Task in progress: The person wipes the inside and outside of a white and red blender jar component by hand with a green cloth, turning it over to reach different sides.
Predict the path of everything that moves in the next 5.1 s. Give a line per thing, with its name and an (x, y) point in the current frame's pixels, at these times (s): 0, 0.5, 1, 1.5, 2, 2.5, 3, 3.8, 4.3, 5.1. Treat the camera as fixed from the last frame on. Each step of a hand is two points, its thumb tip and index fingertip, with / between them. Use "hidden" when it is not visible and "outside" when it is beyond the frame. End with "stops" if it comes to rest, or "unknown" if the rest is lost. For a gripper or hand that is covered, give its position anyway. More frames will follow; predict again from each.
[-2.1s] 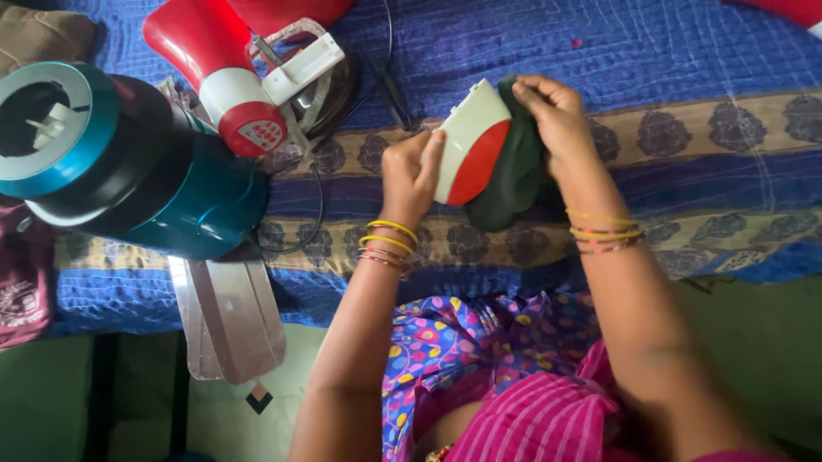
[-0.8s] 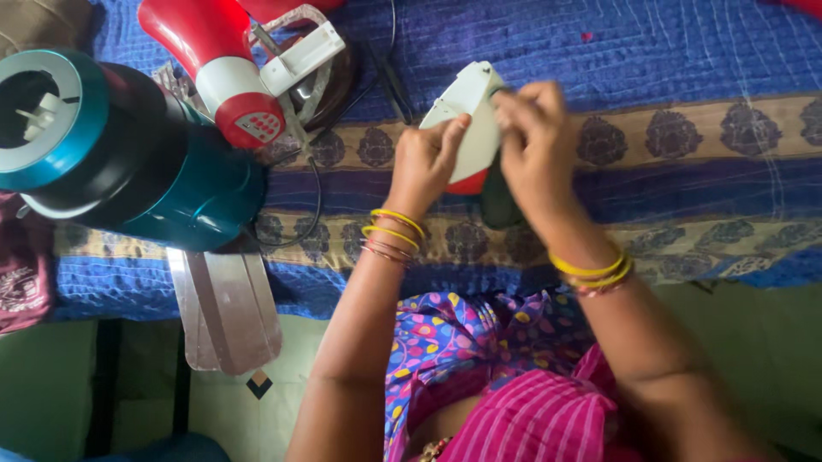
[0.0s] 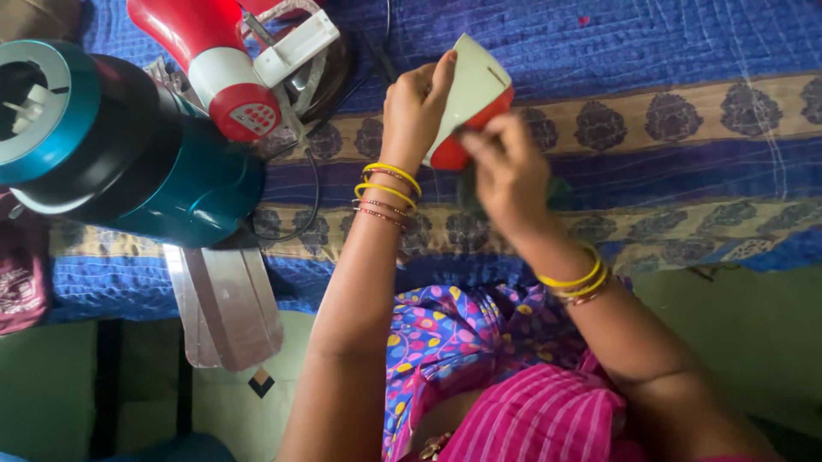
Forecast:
white and red blender housing: (470, 100) (482, 90) (486, 88) (484, 86) (469, 102) (469, 109) (465, 110) (443, 133) (461, 139) (469, 105)
dark green cloth: (488, 177) (496, 162) (537, 177) (539, 176) (536, 175) (512, 169) (527, 153) (482, 182) (510, 181) (532, 169)
left hand: (450, 53)/(442, 84) (474, 30)/(464, 61) (480, 31)/(464, 65) (473, 23)/(459, 61) (463, 50)/(446, 82) (456, 72)/(440, 99) (458, 77)/(449, 102) (409, 102)/(425, 131) (449, 97)/(461, 105) (463, 45)/(456, 72)
right hand: (485, 157)/(468, 137) (487, 145)/(473, 128) (465, 152)/(455, 143) (484, 138)/(473, 127) (483, 106)/(486, 99) (506, 105)/(503, 93) (478, 110)/(480, 91) (458, 89)/(452, 77) (499, 96)/(478, 74) (465, 161)/(456, 149)

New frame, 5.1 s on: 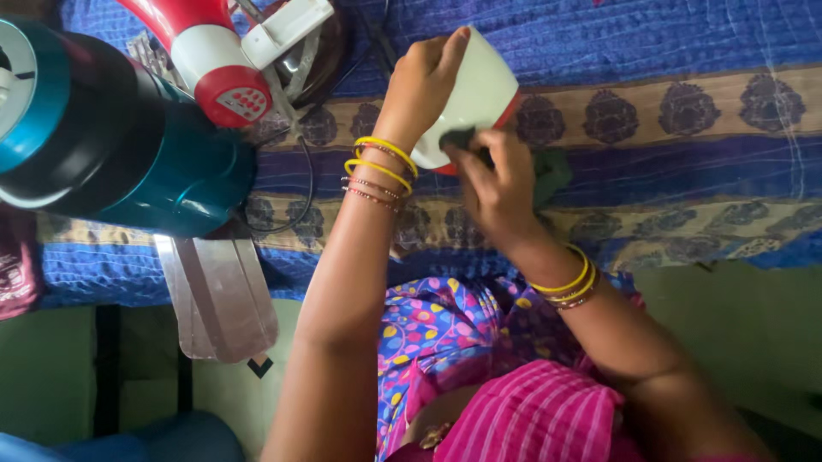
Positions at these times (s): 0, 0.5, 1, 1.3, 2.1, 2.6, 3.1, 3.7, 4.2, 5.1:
white and red blender housing: (469, 98) (477, 87) (474, 89) (469, 93) (469, 94) (475, 95) (477, 99) (481, 92) (464, 109) (451, 130)
dark green cloth: (533, 169) (508, 156) (515, 156) (515, 161) (515, 164) (519, 154) (523, 152) (523, 148) (517, 145) (495, 133)
left hand: (461, 33)/(455, 60) (478, 6)/(464, 37) (476, 6)/(464, 36) (474, 13)/(465, 38) (473, 9)/(465, 37) (472, 20)/(463, 48) (476, 24)/(464, 51) (475, 18)/(461, 49) (446, 56)/(438, 79) (425, 109)/(437, 122)
right hand: (463, 159)/(452, 147) (510, 120)/(507, 110) (521, 54)/(522, 46) (499, 51)/(501, 45) (502, 63)/(502, 56) (505, 43)/(504, 35) (506, 37)/(507, 24) (527, 57)/(527, 51) (511, 60)/(511, 56) (449, 149)/(443, 114)

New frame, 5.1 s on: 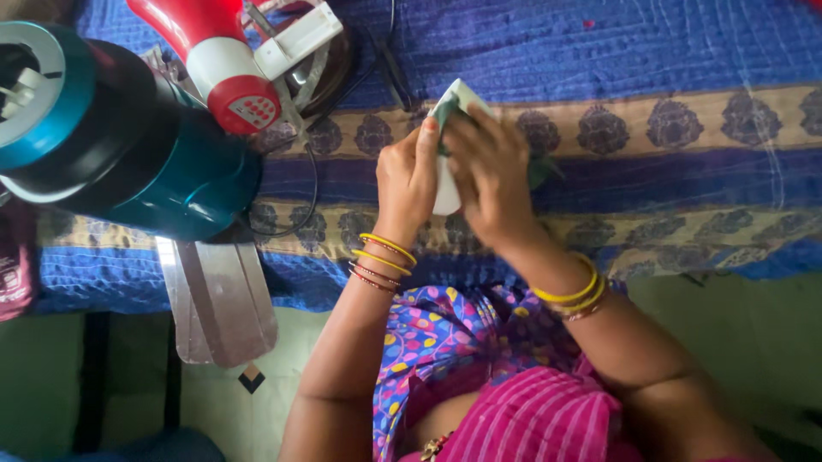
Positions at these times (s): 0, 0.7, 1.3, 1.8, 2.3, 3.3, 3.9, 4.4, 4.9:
white and red blender housing: (452, 144) (457, 144) (454, 145) (451, 154) (434, 147) (437, 138) (441, 133) (460, 129) (467, 122)
dark green cloth: (495, 148) (514, 169) (516, 156) (513, 149) (499, 188) (491, 172) (495, 167) (506, 172) (491, 172)
left hand: (429, 123)/(439, 136) (425, 110)/(433, 133) (421, 134)/(429, 160) (413, 129)/(425, 159) (371, 137)/(391, 167) (374, 110)/(398, 136) (380, 103)/(409, 121) (393, 95)/(423, 112) (405, 79)/(429, 108)
right hand: (451, 161)/(446, 128) (461, 180)/(447, 150) (461, 160)/(444, 134) (472, 132)/(458, 111) (489, 123)/(485, 108) (500, 134)/(475, 112) (508, 108)/(482, 88) (480, 184)/(457, 160) (475, 182)/(464, 169)

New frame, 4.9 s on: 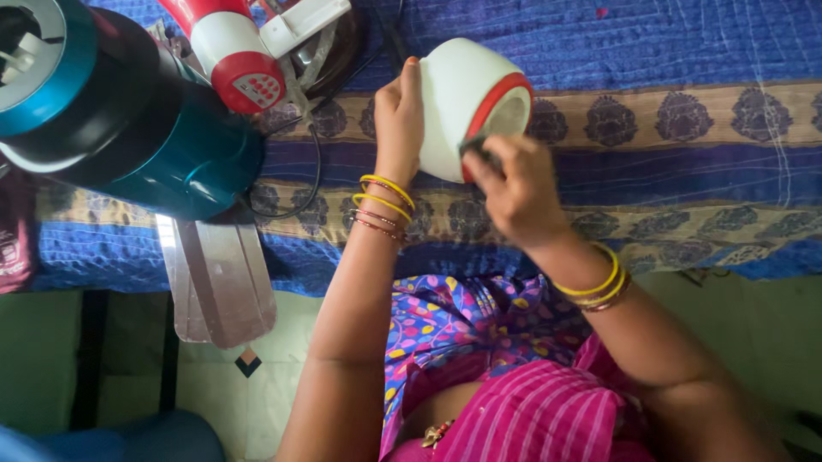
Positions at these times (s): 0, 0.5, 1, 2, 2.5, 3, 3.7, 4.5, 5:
white and red blender housing: (471, 109) (468, 104) (473, 107) (473, 103) (473, 104) (459, 105) (446, 114) stops
dark green cloth: (495, 160) (518, 167) (515, 165) (508, 167) (520, 164) (496, 195) (511, 171) (493, 168) (490, 151)
left hand: (410, 61)/(433, 93) (407, 50)/(433, 78) (430, 44)/(444, 79) (433, 40)/(441, 75) (424, 46)/(445, 73) (388, 66)/(414, 94) (365, 119)/(403, 101) (382, 112)/(410, 99) (377, 115)/(405, 101)
right hand: (477, 170)/(467, 156) (477, 180)/(459, 160) (543, 85)/(521, 79) (521, 102)/(506, 105) (545, 80)/(524, 74) (522, 175)/(506, 157) (521, 118)/(521, 87) (454, 189)/(422, 170) (442, 152)/(414, 135)

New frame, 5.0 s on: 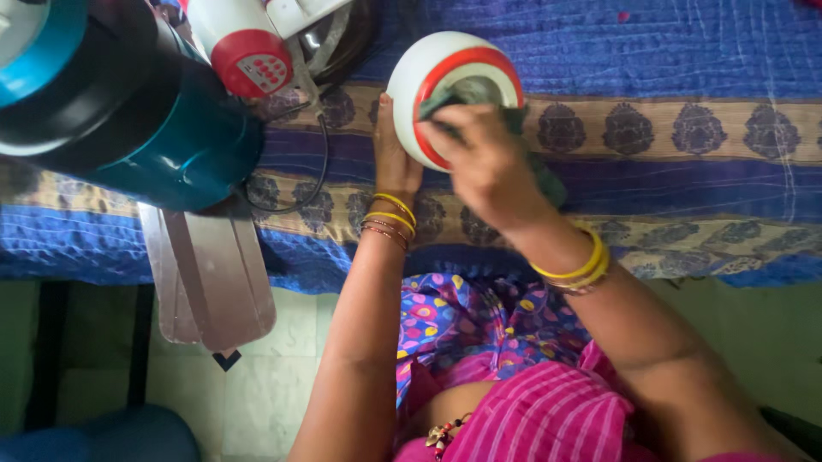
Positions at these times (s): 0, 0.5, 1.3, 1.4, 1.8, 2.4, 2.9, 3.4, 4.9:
white and red blender housing: (456, 99) (454, 103) (442, 82) (446, 79) (459, 82) (445, 105) (468, 120) (474, 126) (484, 143)
dark green cloth: (514, 144) (499, 173) (562, 166) (555, 164) (549, 160) (550, 160) (500, 141) (481, 169) (470, 207)
left hand: (380, 99)/(409, 85) (384, 97)/(409, 83) (458, 113)/(444, 84) (492, 118)/(474, 64) (478, 99)/(460, 37) (376, 101)/(399, 83) (393, 105)/(421, 94) (396, 107)/(428, 92) (407, 116)/(435, 91)
right hand: (460, 143)/(434, 122) (513, 124)/(494, 106) (600, 108)/(633, 71) (559, 142)/(583, 104) (567, 142)/(582, 114) (567, 149)/(580, 117) (518, 145)/(515, 114) (495, 170)/(468, 166) (475, 200)/(448, 181)

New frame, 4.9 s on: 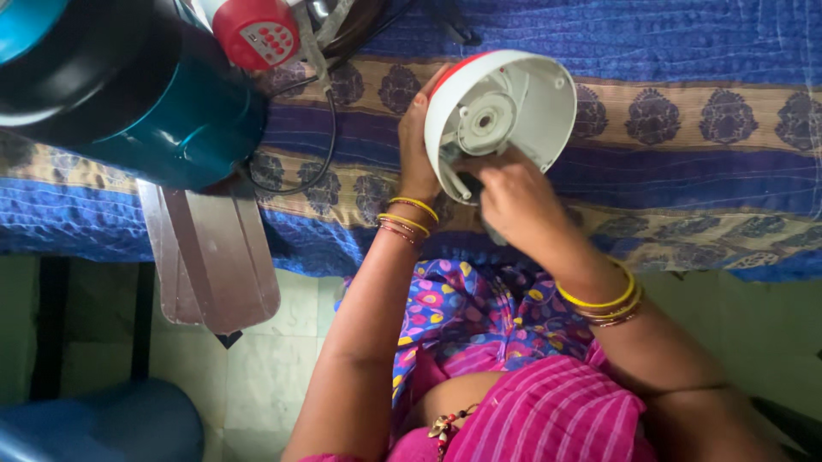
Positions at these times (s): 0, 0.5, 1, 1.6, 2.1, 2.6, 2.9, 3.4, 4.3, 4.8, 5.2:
white and red blender housing: (500, 124) (490, 129) (485, 120) (481, 119) (488, 115) (496, 93) (494, 123) (501, 123) (511, 117) (509, 116) (491, 107)
dark green cloth: (482, 193) (482, 183) (475, 209) (552, 153) (505, 135) (507, 143) (569, 156) (521, 143) (526, 174) (529, 128) (637, 131)
left hand: (419, 93)/(449, 66) (411, 94)/(442, 72) (401, 94)/(434, 72) (398, 90)/(435, 70) (411, 95)/(434, 73) (459, 102)/(454, 74) (458, 71)/(473, 85) (436, 110)/(461, 105) (465, 76)/(476, 86) (496, 51)/(494, 80) (448, 52)/(462, 59)
right hand: (487, 186)/(459, 164) (492, 185)/(476, 164) (483, 179)/(447, 159) (575, 147)/(559, 132) (507, 174)/(498, 147) (528, 168)/(501, 148) (584, 180)/(554, 158) (530, 172)/(512, 155) (557, 201)/(530, 187) (524, 158)/(513, 143) (662, 133)/(637, 119)

